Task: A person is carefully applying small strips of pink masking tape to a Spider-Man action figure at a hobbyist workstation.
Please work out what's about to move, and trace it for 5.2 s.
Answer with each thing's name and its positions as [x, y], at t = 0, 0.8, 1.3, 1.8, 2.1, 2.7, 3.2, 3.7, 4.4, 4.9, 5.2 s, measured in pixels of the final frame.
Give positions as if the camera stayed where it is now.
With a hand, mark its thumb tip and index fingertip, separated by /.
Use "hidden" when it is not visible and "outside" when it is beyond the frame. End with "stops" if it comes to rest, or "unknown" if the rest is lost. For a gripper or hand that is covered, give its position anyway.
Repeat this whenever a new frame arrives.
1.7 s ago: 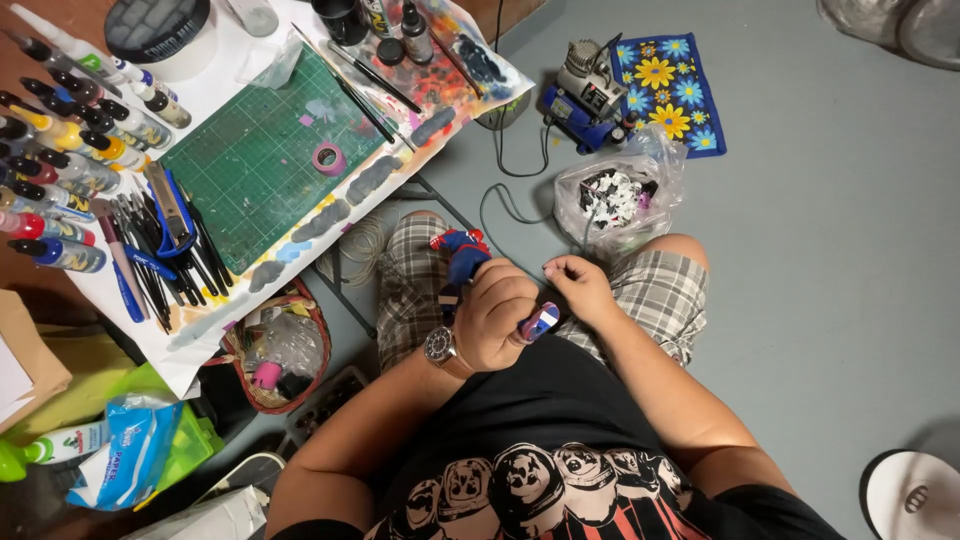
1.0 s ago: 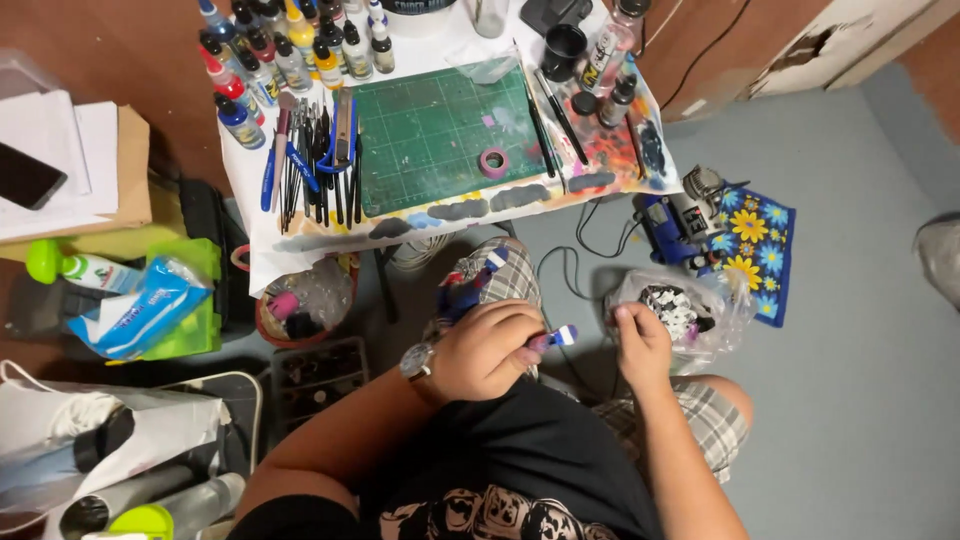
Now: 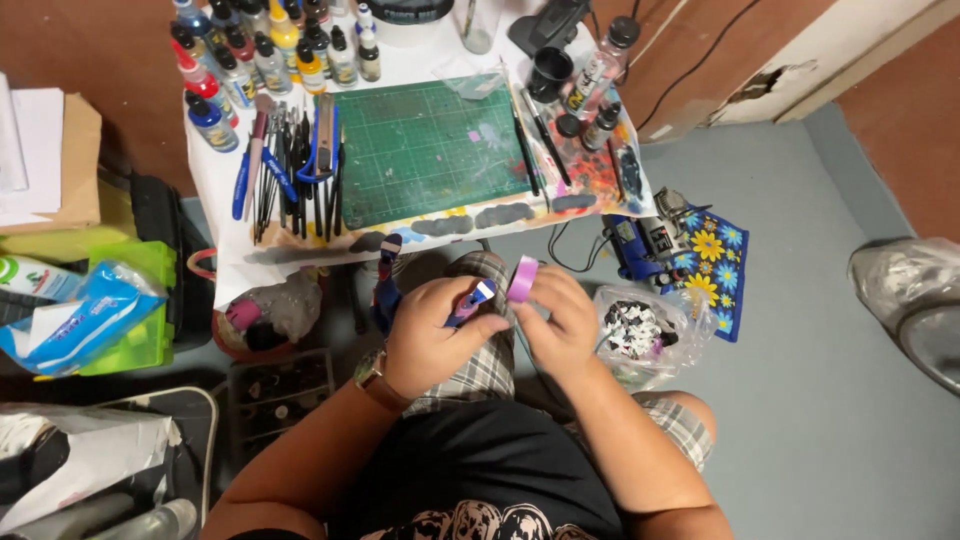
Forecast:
Spider-Man action figure: [389, 300] [368, 311] [379, 314] [380, 312] [383, 309] [377, 310] [340, 312] [383, 290] [470, 325] [466, 315] [457, 311]
pink masking tape roll: [522, 279] [479, 298] [484, 310] [487, 310] [488, 311] [480, 300] [491, 298] [554, 330] [589, 333] [569, 329] [550, 325]
left hand: [509, 314]/[489, 288] [480, 315]/[465, 301] [491, 325]/[473, 307] [491, 327]/[473, 307] [496, 327]/[478, 306] [481, 309]/[466, 302] [458, 310]/[440, 294] [521, 339]/[501, 315] [582, 338]/[557, 331] [563, 332]/[554, 329] [561, 325]/[569, 316]
right hand: [507, 302]/[512, 291] [515, 286]/[507, 276] [493, 298]/[495, 294] [502, 293]/[503, 296] [505, 293]/[505, 298] [510, 288]/[509, 296] [525, 276]/[528, 283] [563, 294]/[573, 300] [609, 290]/[619, 306] [608, 312]/[621, 321] [607, 331]/[620, 342]

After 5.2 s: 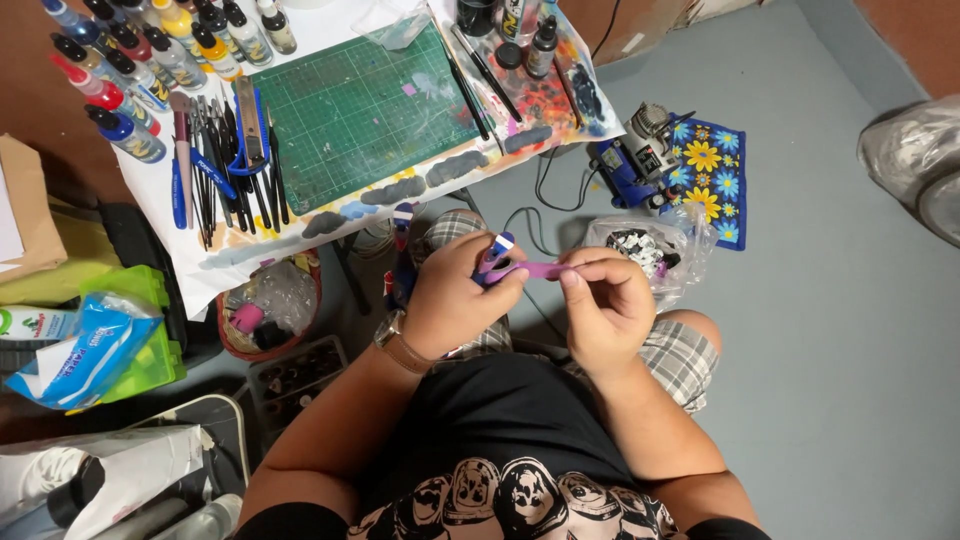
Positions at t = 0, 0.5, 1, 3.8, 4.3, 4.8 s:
Spider-Man action figure: [403, 279] [390, 280] [385, 267] [435, 267] [495, 269] [495, 318]
pink masking tape roll: [499, 274] [502, 276] hidden [409, 131] stops
strip of pink masking tape: [545, 270] [553, 278] hidden hidden [576, 182] [590, 188]
left hand: [514, 272]/[520, 262] [519, 268]/[510, 275] [501, 260]/[502, 268] [471, 303]/[486, 315] [520, 329]/[531, 341] [519, 254]/[526, 232]
right hand: [563, 269]/[578, 278] [542, 285]/[552, 249] [532, 334]/[529, 330] [810, 305]/[940, 383] [525, 250]/[612, 161] [537, 252]/[627, 172]

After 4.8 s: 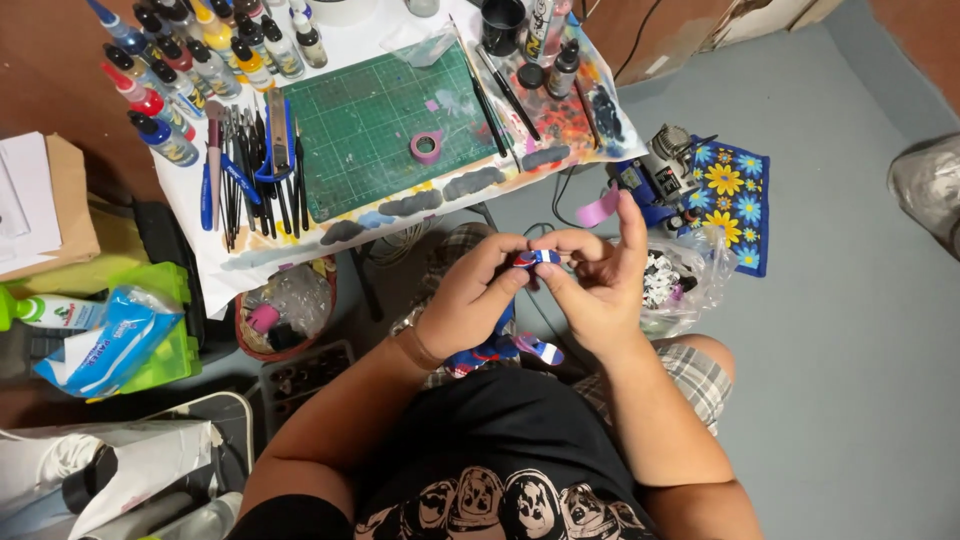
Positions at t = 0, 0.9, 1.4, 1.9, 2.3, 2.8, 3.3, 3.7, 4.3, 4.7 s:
Spider-Man action figure: [498, 333] [514, 351] [521, 349] [531, 353] stops
strip of pink masking tape: [597, 208] [549, 295] [556, 293] [554, 290] [555, 293] [553, 288] [556, 286] [556, 285] stops
left hand: [525, 271]/[532, 249] [528, 279]/[532, 277] [528, 278]/[532, 287] [541, 279]/[542, 292] [543, 282]/[545, 290] [544, 286]/[556, 260] [548, 281]/[566, 253] stops
right hand: [542, 270]/[634, 195] [562, 304]/[601, 257] [548, 299]/[570, 264] [554, 292]/[560, 288] [562, 294]/[564, 292] [566, 288]/[569, 293] stops

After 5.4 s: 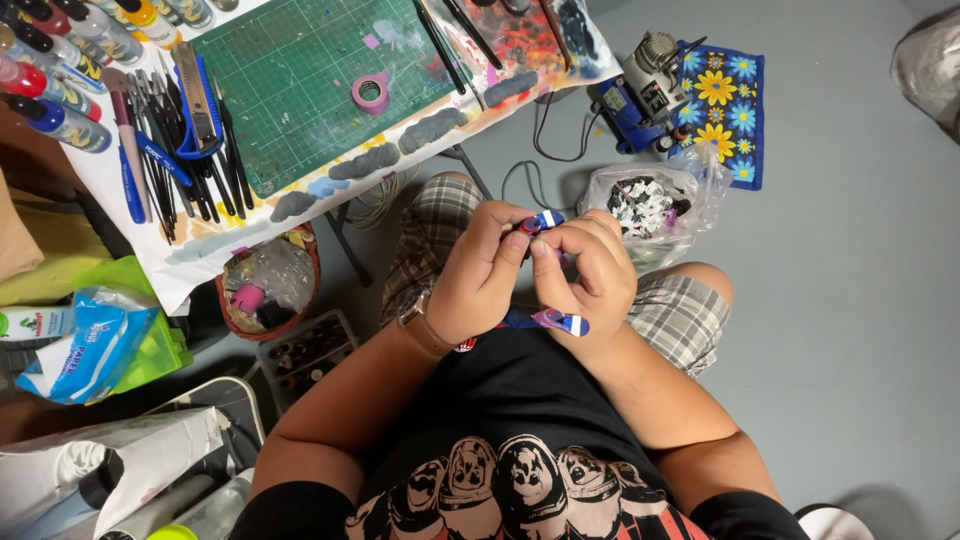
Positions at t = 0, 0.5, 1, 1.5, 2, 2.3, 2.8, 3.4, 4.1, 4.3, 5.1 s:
Spider-Man action figure: [513, 318] [513, 319] [509, 318] [509, 323] [509, 326] [507, 326] [493, 319] [491, 321] [490, 331] stops
strip of pink masking tape: [530, 233] [531, 232] [533, 236] [530, 235] [529, 236] [528, 236] [530, 234] [528, 235] [507, 232] [508, 234] hidden
left hand: [518, 229]/[534, 208] [518, 228]/[532, 210] [511, 223]/[524, 213] [512, 232]/[528, 220] [513, 235]/[528, 223] [510, 236]/[527, 226] [514, 228]/[519, 208] [517, 229]/[518, 214] [516, 237]/[518, 227] stops
right hand: [536, 238]/[540, 246] [538, 236]/[540, 247] [545, 243]/[567, 223] [539, 237]/[551, 241] [539, 236]/[552, 241] [542, 233]/[553, 239] [540, 240]/[561, 228] [533, 234]/[539, 244] [541, 239]/[540, 251] stops

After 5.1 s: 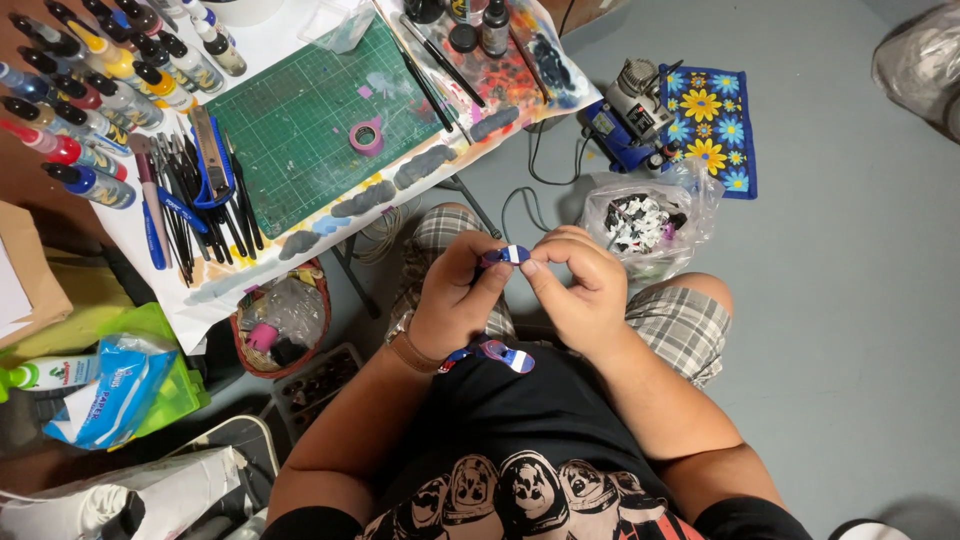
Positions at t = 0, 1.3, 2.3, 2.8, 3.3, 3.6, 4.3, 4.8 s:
Spider-Man action figure: [480, 349] [457, 303] [462, 346] [466, 367] [486, 359] stops
left hand: [503, 262]/[503, 252] [470, 231]/[477, 230] [497, 277]/[499, 266] [516, 307]/[517, 298] [518, 309]/[523, 285] [520, 306]/[524, 287] stops
right hand: [522, 257]/[529, 267] [507, 228]/[510, 226] [525, 272]/[527, 274] [541, 300]/[538, 295] [557, 286]/[548, 273] [550, 286]/[536, 280] [548, 282]/[550, 287] [550, 284]/[549, 293]

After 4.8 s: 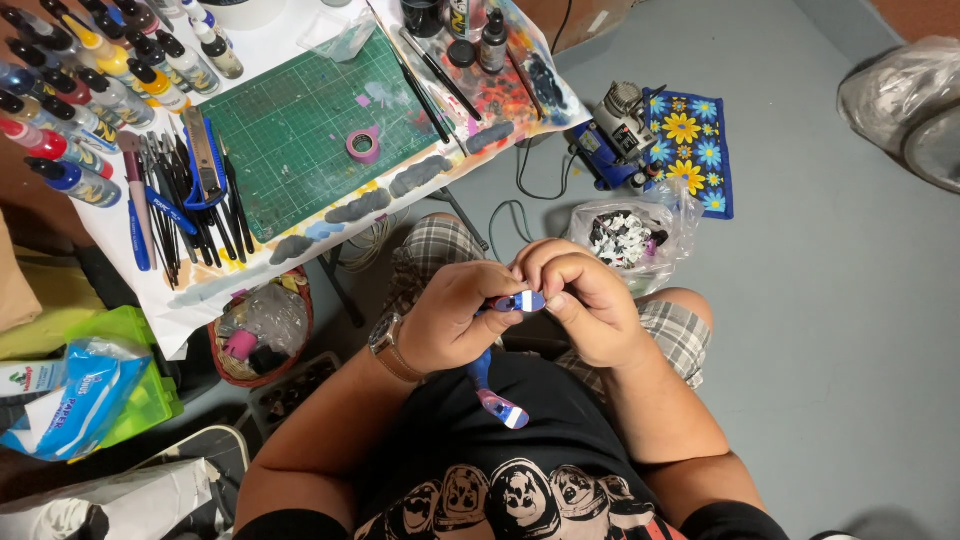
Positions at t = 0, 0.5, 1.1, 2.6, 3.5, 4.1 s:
Spider-Man action figure: [480, 363] [483, 373] [480, 366] [498, 358] [449, 319] [475, 338]
left hand: [519, 309]/[517, 295] [536, 323]/[537, 306] [522, 314]/[526, 295] [528, 293]/[525, 271] [531, 298]/[528, 280] [521, 288]/[519, 269]
right hand: [550, 294]/[548, 303] [550, 295]/[548, 301] [549, 318]/[557, 317] [549, 291]/[541, 268] [554, 273]/[547, 280] [551, 279]/[532, 260]

